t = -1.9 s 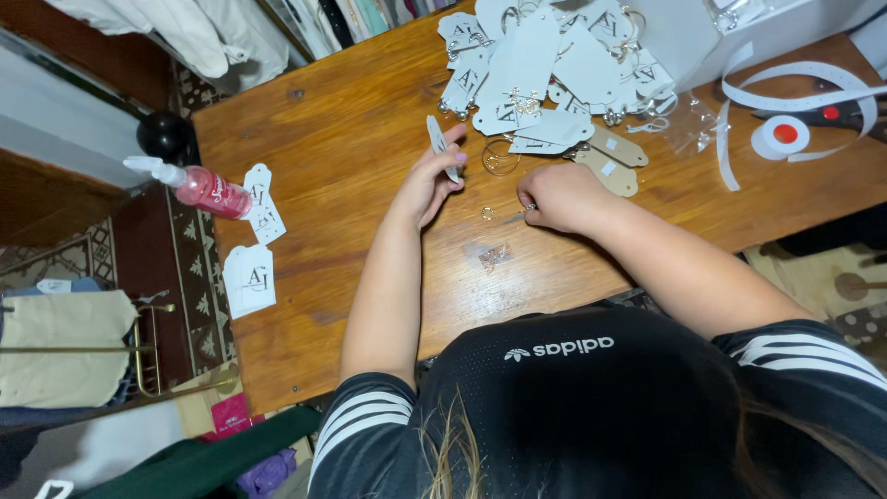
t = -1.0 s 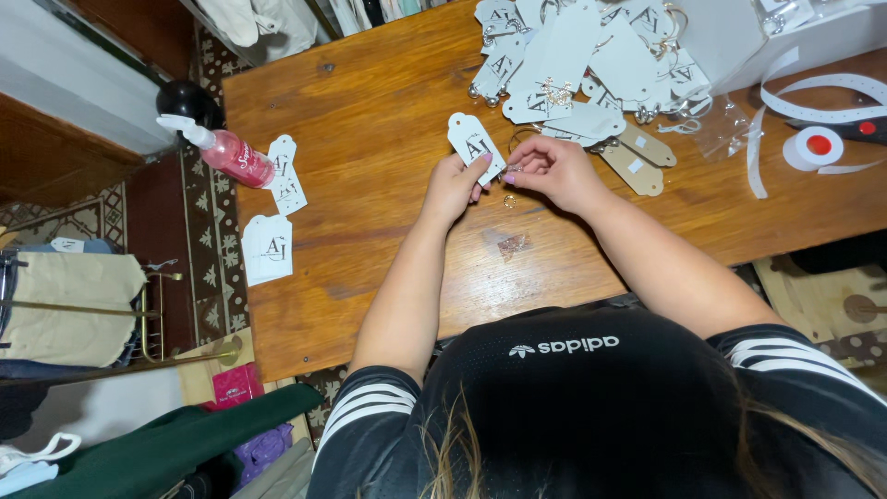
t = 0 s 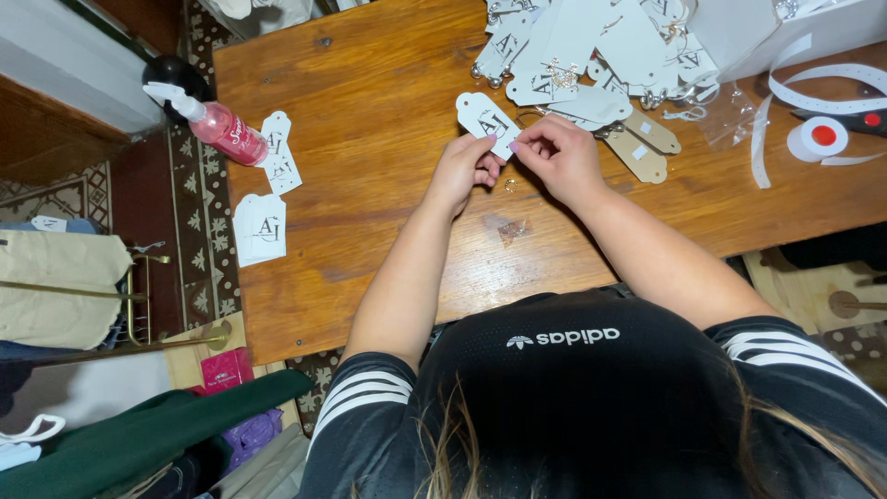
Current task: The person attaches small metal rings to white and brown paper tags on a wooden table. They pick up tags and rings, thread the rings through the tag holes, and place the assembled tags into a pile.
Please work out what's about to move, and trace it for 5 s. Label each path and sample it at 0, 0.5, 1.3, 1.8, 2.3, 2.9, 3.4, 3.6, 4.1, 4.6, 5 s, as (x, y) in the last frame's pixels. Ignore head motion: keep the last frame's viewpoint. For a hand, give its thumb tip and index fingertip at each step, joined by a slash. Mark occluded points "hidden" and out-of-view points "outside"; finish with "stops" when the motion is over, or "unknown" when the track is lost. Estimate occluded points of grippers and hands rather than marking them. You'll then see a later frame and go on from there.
white and brown paper tag: (488, 125) (489, 121) (483, 125) (483, 133) (494, 125) (493, 127) (493, 125) (495, 126) (495, 132) (501, 140) (503, 133)
left hand: (496, 136)/(503, 146) (499, 136)/(503, 150) (490, 138)/(442, 97) (497, 140)/(473, 116) (515, 152)/(504, 136) (520, 132)/(514, 142) (514, 137)/(507, 140) (517, 143)/(510, 142) (521, 145)/(517, 140) (525, 150)/(520, 141) (526, 147)/(526, 151)
right hand: (518, 144)/(519, 143) (518, 147)/(509, 144) (517, 159)/(512, 139) (521, 153)/(510, 144) (524, 147)/(518, 144) (524, 147)/(519, 153) (521, 159)/(520, 147) (523, 157)/(524, 151) (533, 147)/(525, 149) stops

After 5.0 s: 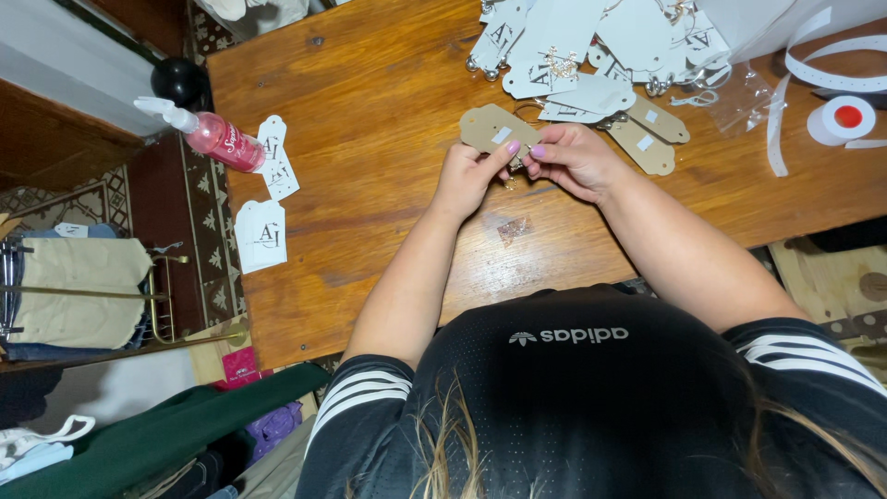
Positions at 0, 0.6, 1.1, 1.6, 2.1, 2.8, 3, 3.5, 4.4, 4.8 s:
white and brown paper tag: (498, 132) (499, 129) (559, 68) (610, 46) stops
white and brown paper tag: (280, 177) (280, 177) (280, 177) (280, 177) (280, 177) (280, 177) (279, 167) (266, 168) (454, 99) (461, 113)
small silver ring earring: (525, 158) (516, 160) (565, 107) hidden hidden hidden hidden hidden hidden hidden
large metal hoop: hidden hidden (528, 124) (528, 124) (519, 129) (528, 130) (527, 128) (530, 134) (538, 132) (551, 121)
left hand: (522, 146)/(522, 149) (514, 144)/(516, 143) (483, 123)/(489, 119) (347, 122)/(348, 111) (275, 218)/(241, 217) (298, 175)/(273, 178) (292, 186)/(282, 184) (283, 185)/(280, 166) (423, 126)/(421, 109) (452, 137)/(450, 137)
right hand: (531, 151)/(525, 146) (525, 151)/(522, 142) (574, 87)/(580, 79) (536, 127)/(534, 120) (520, 135)/(519, 127) (539, 133)/(536, 136) (538, 134)/(536, 138) (545, 141)/(546, 145) (560, 143)/(563, 147) (555, 139)/(561, 139)

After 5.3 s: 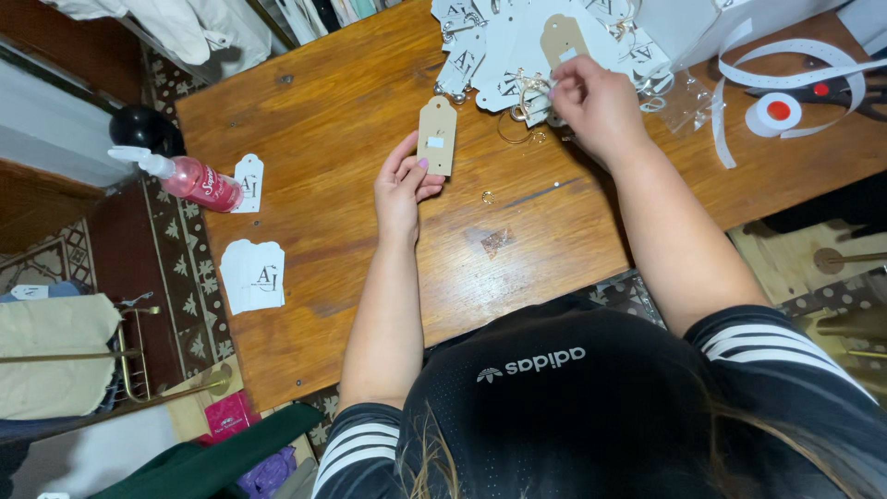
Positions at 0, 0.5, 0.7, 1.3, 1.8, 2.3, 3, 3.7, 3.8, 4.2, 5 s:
white and brown paper tag: (437, 136) (440, 136) (442, 135) (456, 144) (492, 174) (477, 161) (455, 160) (389, 162) (339, 199) (284, 231) (276, 250)
large metal hoop: (535, 97) (530, 119) stops
small gold ring earring: hidden (535, 133) (532, 133) (534, 174) (534, 176) (534, 178) (488, 178) hidden hidden hidden hidden
left hand: (425, 163)/(415, 135) (431, 163)/(421, 134) (433, 162)/(423, 131) (441, 165)/(442, 139) (496, 191)/(507, 176) (481, 176)/(486, 177) (469, 170)/(470, 168) (399, 172)/(362, 132) (340, 194)/(339, 166) (268, 213)/(257, 208) (257, 169)/(257, 171)
right hand: (554, 93)/(555, 82) (547, 134)/(546, 139) (540, 128)/(534, 127) (543, 166)/(542, 157) (500, 173)/(501, 158) (536, 180)/(548, 175) (488, 185)/(489, 175) (492, 163)/(492, 155) (492, 160)/(493, 153) (487, 162)/(490, 156) (498, 166)/(498, 156)

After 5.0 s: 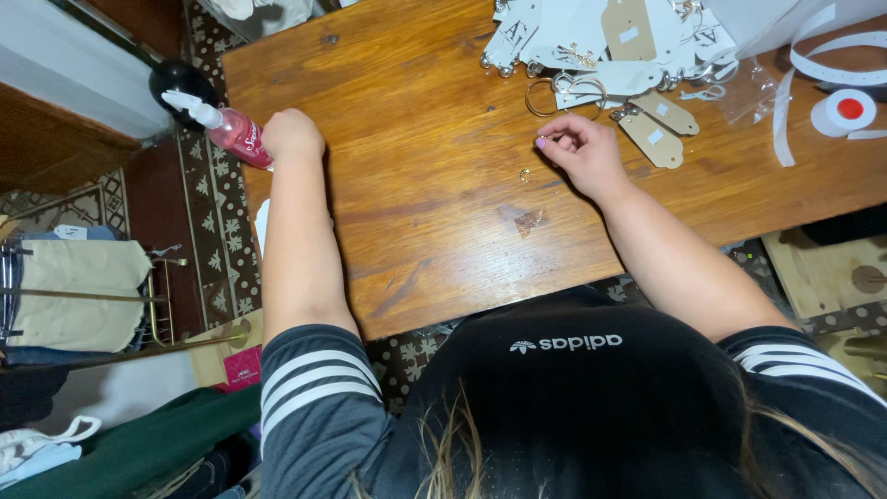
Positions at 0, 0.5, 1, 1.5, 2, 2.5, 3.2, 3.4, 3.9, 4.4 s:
white and brown paper tag: (301, 137) (310, 136) (331, 172) (473, 142) (472, 149) (470, 148) (520, 124) (502, 122) (486, 129) (485, 127)
left hand: (296, 128)/(295, 130) (310, 155)/(295, 133) (337, 180)/(321, 169) (465, 122)/(462, 117) (462, 129)/(458, 120) (460, 129)/(460, 124) (504, 154)/(504, 136) (512, 153)/(503, 134) (505, 148)/(502, 134) (503, 147)/(496, 134)
right hand: (541, 142)/(542, 132) (538, 144)/(539, 133) (539, 145)/(541, 134) (519, 145)/(520, 134) (506, 158)/(506, 149) (507, 163)/(500, 160) (517, 145)/(516, 136) (514, 144)/(514, 135) (521, 142)/(521, 137) (519, 150)/(516, 145)

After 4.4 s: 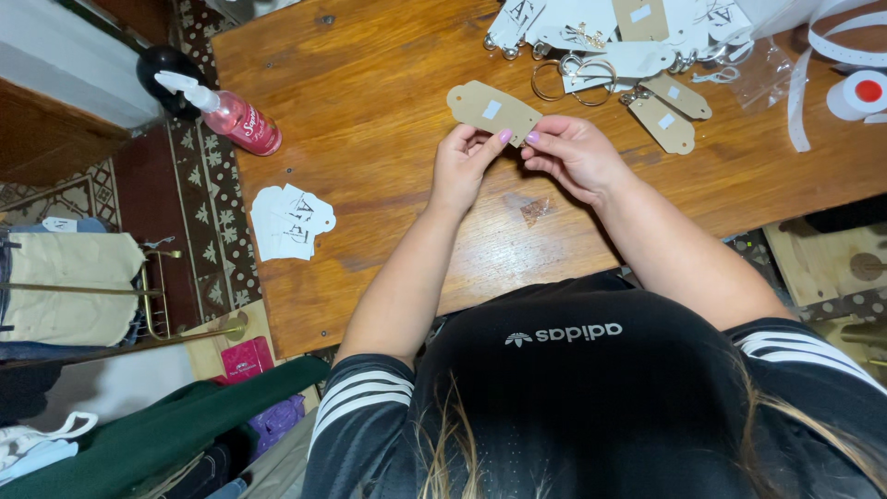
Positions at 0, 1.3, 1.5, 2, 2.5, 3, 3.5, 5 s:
white and brown paper tag: (493, 112) (498, 114) (497, 116) (499, 119) (501, 127) (474, 101) (468, 109) (475, 159)
small gold ring earring: hidden (528, 149) (527, 150) (530, 146) (529, 145) (492, 141) (491, 142) hidden
small gold ring earring: hidden hidden hidden hidden hidden (532, 159) (498, 184) (515, 137)
left hand: (512, 134)/(503, 120) (520, 142)/(514, 130) (521, 142)/(515, 129) (522, 144)/(516, 132) (521, 141)/(514, 125) (488, 121)/(484, 110) (487, 129)/(479, 111) (497, 148)/(491, 150)
right hand: (527, 137)/(525, 132) (531, 140)/(533, 129) (532, 138)/(535, 128) (531, 140)/(536, 133) (529, 139)/(535, 133) (532, 173)/(538, 156) (537, 183)/(536, 169) (519, 138)/(518, 130)

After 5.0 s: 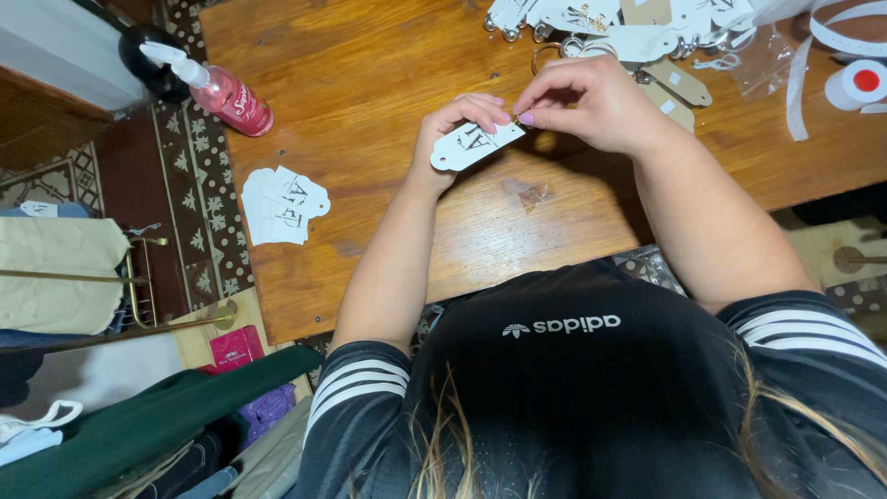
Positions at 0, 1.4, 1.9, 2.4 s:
white and brown paper tag: (475, 143) (479, 116) stops
small gold ring earring: (517, 121) (527, 132) (522, 134) (521, 140)
left hand: (498, 132)/(492, 134) (513, 131)/(509, 118) stops

